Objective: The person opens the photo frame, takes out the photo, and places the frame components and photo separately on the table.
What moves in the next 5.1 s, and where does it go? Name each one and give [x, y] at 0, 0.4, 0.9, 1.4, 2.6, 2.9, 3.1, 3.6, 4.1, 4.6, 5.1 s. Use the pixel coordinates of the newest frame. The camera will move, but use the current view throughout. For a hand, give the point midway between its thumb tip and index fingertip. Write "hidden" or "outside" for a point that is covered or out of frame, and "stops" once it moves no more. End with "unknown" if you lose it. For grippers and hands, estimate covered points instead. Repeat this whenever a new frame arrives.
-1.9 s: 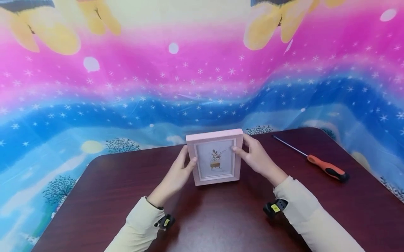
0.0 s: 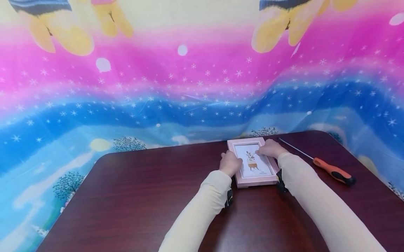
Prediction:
pink picture frame: [252, 162] [252, 162] [251, 163] [251, 163] [250, 161] [250, 162] [251, 162] [246, 159] [235, 159] [215, 158] [194, 159]
left hand: [237, 158] [238, 159] [241, 164] [242, 164] [241, 162] [241, 163] [241, 162] [231, 157] [220, 155] [202, 156] [181, 159]
right hand: [263, 150] [264, 149] [264, 152] [265, 153] [265, 151] [266, 151] [265, 151] [258, 149] [252, 147] [249, 156] [253, 161]

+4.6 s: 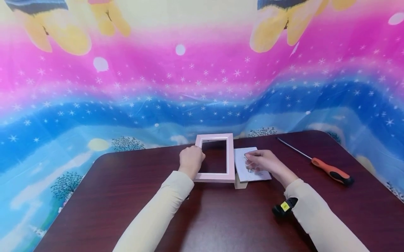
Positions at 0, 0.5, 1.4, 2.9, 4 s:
pink picture frame: [214, 158] [192, 159] [155, 166] [130, 176] [130, 176]
left hand: [201, 156] [179, 159] [142, 168] [115, 180] [139, 164]

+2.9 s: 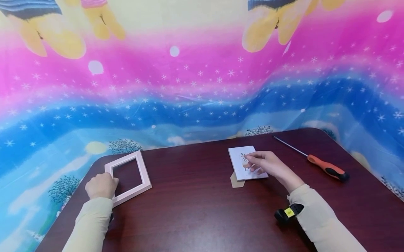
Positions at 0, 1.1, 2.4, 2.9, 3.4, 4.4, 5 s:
clear cover sheet: hidden hidden hidden hidden [237, 156] [249, 151] [244, 147]
left hand: [112, 183] [136, 166] [207, 169] [203, 165] [203, 167] [204, 169] [205, 170]
right hand: [249, 158] [251, 156] [250, 168] [248, 173] [248, 173] [255, 171] [242, 177]

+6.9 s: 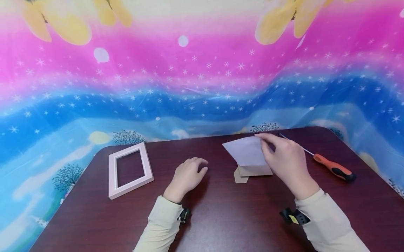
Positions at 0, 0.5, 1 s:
right hand: [261, 138] [258, 150] [250, 165]

